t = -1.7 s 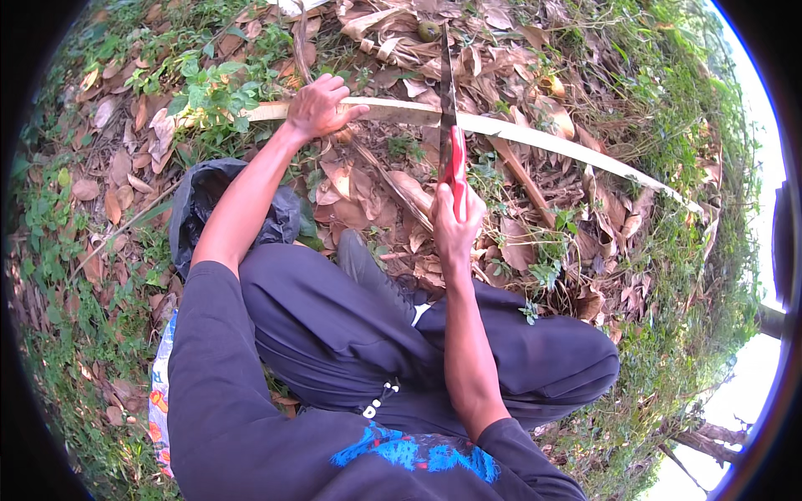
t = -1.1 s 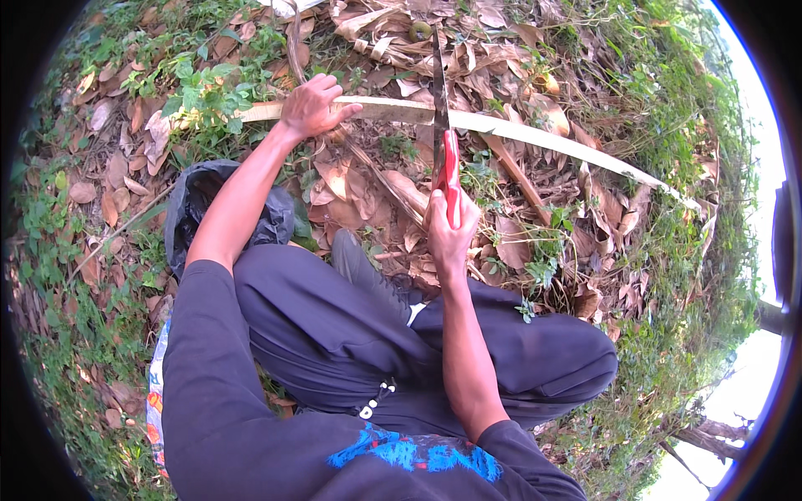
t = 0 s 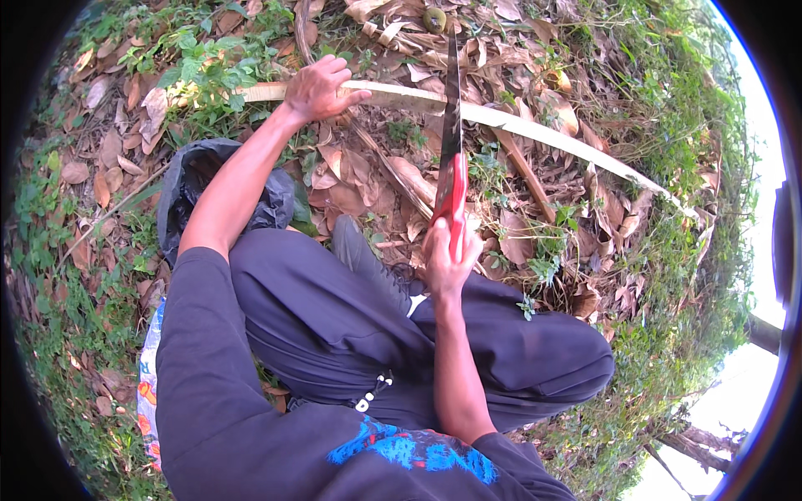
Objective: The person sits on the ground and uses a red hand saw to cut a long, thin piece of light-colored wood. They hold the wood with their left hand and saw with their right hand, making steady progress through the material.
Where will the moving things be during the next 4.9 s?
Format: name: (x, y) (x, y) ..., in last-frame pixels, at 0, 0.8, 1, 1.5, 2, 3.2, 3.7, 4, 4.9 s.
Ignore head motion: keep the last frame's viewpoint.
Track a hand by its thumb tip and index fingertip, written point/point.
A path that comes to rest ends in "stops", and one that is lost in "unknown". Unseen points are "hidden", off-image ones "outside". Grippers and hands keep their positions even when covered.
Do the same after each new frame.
red-handled hand saw: (454, 145) (459, 106) (448, 160) (457, 113) (457, 113) (458, 111) (446, 141) (448, 124) (448, 177)
long thin light-colored wood strip: (466, 111) (469, 110) (462, 110) (469, 114) (471, 111) (474, 112) (485, 116) stops
right hand: (442, 218)/(437, 222) (445, 169)/(443, 187) (430, 231)/(428, 243) (443, 184)/(442, 199) (443, 186)/(441, 196) (435, 181)/(435, 197) (415, 213)/(416, 221) (417, 196)/(419, 207) (417, 256)/(419, 262)

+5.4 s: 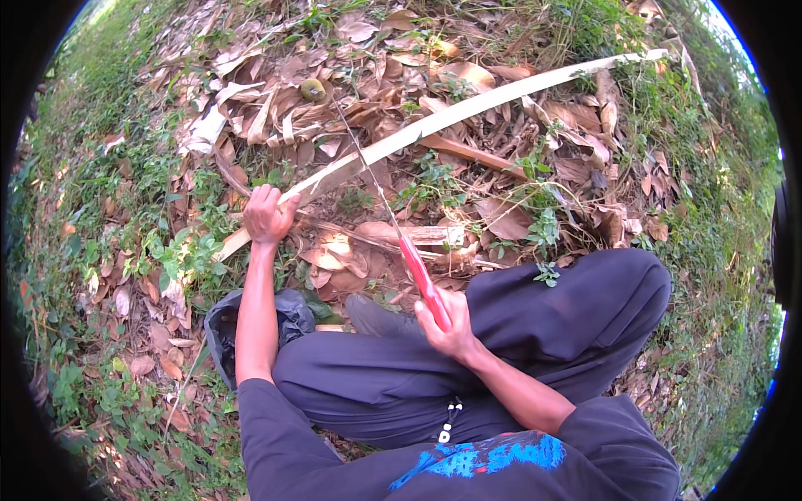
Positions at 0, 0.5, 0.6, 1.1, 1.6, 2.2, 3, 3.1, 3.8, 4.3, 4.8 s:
red-handled hand saw: (395, 223) (372, 175) (384, 203) (375, 173) (395, 217) (381, 200) (371, 174) (363, 159) (399, 235) (364, 159) (403, 228)
long thin light-colored wood strip: (411, 133) (412, 134) (408, 134) (408, 136) (394, 141) stops
right hand: (416, 298)/(415, 293) (388, 245)/(393, 249) (403, 277)/(406, 273) (397, 246)/(397, 241) (417, 296)/(423, 302) (400, 277)/(408, 284) (389, 243)/(397, 249) (379, 227)/(387, 233) (418, 313)/(428, 320) (379, 222)/(389, 229) (426, 306)/(436, 314)

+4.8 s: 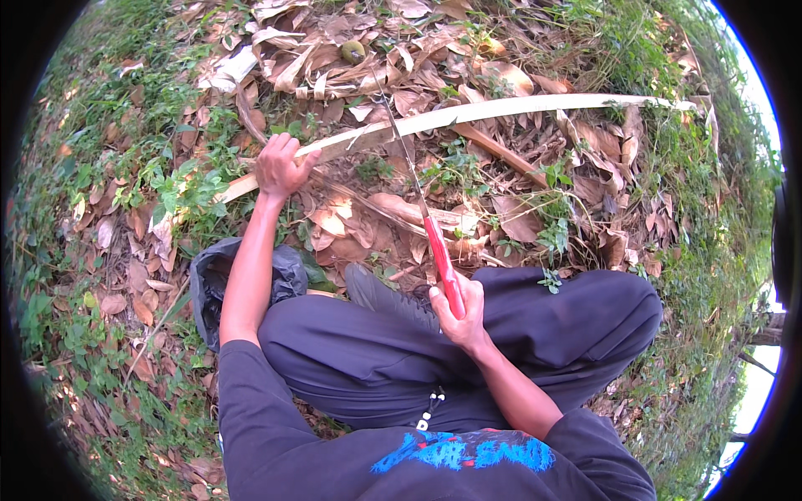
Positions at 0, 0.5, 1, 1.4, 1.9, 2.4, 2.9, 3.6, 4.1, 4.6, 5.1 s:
red-handled hand saw: (422, 205) (402, 142) (412, 194) (409, 157) (415, 186) (411, 161) (408, 163) (401, 121) (421, 198) (402, 137) (414, 184)
left hand: (322, 150)/(294, 156) (329, 166)/(300, 151) (341, 164)/(307, 157) stops
right hand: (430, 289)/(439, 298) (405, 218)/(415, 230) (417, 273)/(413, 268) (415, 231)/(418, 237) (425, 265)/(425, 268) (421, 235)/(426, 241) (416, 241)/(422, 247) (407, 181)/(414, 194) (431, 277)/(435, 282) (413, 203)/(420, 210) (424, 262)/(430, 268)

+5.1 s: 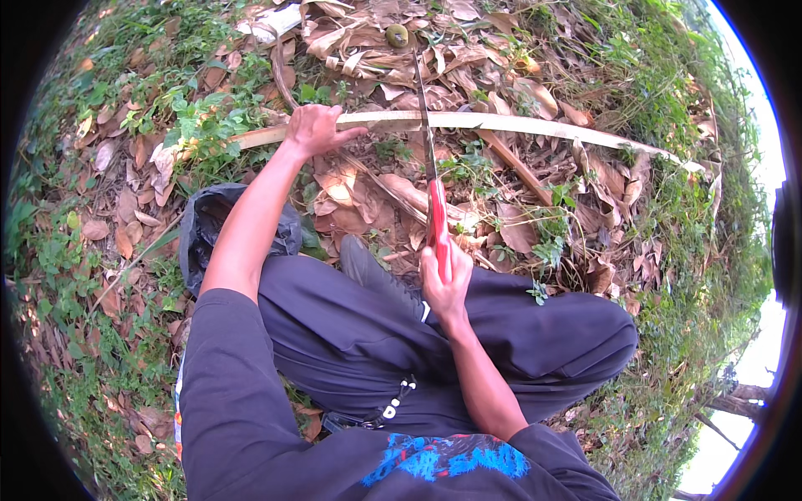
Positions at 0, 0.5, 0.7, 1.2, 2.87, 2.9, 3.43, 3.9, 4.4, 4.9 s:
red-handled hand saw: (432, 170) (431, 133) (430, 101) (440, 188) (433, 157) (433, 148) (432, 177) (431, 137) stops
right hand: (425, 247)/(429, 254) (425, 199)/(430, 210) (422, 156)/(427, 172) (436, 269)/(437, 274) (428, 232)/(430, 239) (427, 222)/(430, 229) (425, 256)/(426, 260) (426, 212)/(429, 218) (426, 224)/(428, 222) (428, 215)/(430, 217)

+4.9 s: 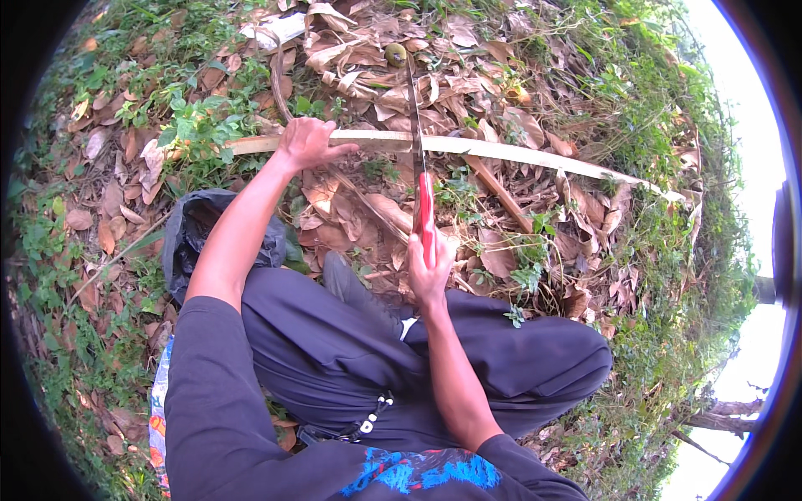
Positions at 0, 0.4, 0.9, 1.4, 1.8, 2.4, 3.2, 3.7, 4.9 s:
red-handled hand saw: (420, 165) (416, 158) (419, 193) (418, 176) (418, 203) (420, 183) (417, 192) (417, 151) (418, 179)
right hand: (411, 236)/(413, 239) (406, 228)/(408, 238) (405, 269)/(408, 270) (406, 248)/(407, 255) (404, 284)/(406, 287) (410, 256)/(412, 259) (407, 265)/(404, 269) (407, 219)/(407, 228) (410, 250)/(409, 257)

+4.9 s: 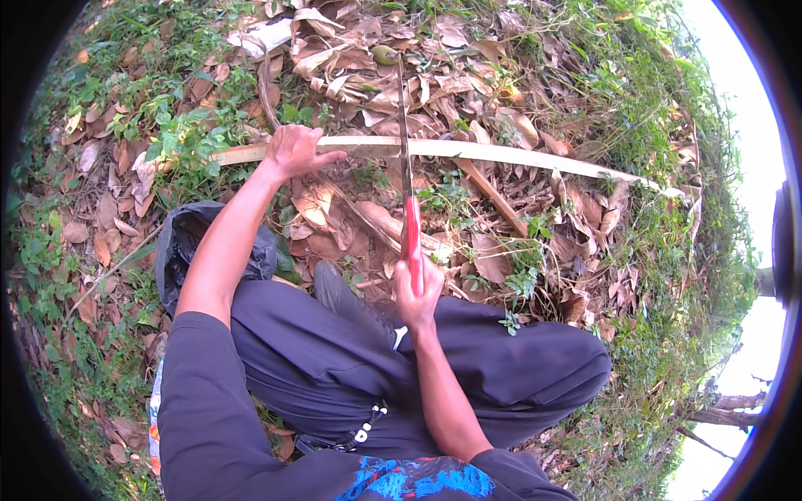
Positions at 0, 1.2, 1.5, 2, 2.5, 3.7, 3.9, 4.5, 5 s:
red-handled hand saw: (409, 185) (410, 137) (405, 177) (404, 199) (406, 198) (406, 199) (405, 199) (406, 192) (410, 153)
left hand: (345, 154)/(310, 145) (347, 156)/(311, 145) (343, 156)/(310, 144) (345, 153)/(310, 142) (346, 153)/(311, 142) (363, 156)/(337, 140) stops
right hand: (401, 258)/(400, 265) (398, 202)/(401, 214) (391, 249)/(394, 258) (390, 274)/(392, 283) (388, 273)/(392, 283) (391, 273)/(393, 279) (391, 273)/(392, 278) (392, 266)/(392, 266) (405, 220)/(402, 228)

